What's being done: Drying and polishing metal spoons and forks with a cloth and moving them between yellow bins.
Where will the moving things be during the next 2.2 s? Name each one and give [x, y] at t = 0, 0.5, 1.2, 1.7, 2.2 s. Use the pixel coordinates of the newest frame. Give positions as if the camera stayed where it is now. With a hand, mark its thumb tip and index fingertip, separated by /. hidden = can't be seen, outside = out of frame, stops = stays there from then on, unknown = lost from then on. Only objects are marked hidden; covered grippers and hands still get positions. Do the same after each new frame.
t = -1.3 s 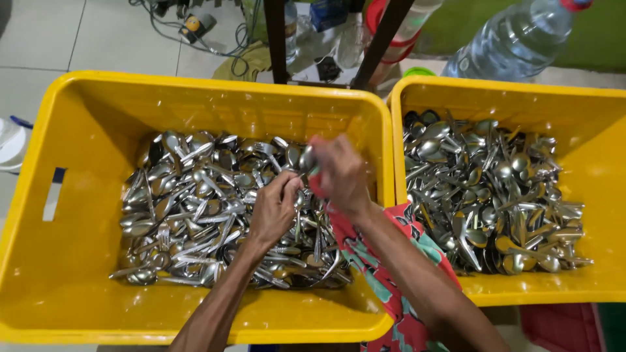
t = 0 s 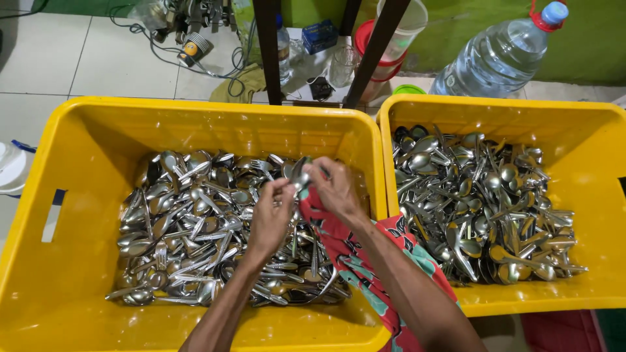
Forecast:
red and teal patterned cloth: [372, 256] [387, 249] [394, 248] [396, 251] [390, 247]
metal spoon: [297, 180] [277, 178] hidden hidden hidden
left hand: [291, 187]/[293, 183] [262, 170]/[287, 163] [334, 123]/[335, 95] [288, 168]/[276, 160] [286, 161]/[279, 161]
right hand: [304, 171]/[305, 173] [276, 183]/[269, 179] [302, 227]/[296, 222] [291, 237]/[296, 240] [293, 234]/[294, 239]

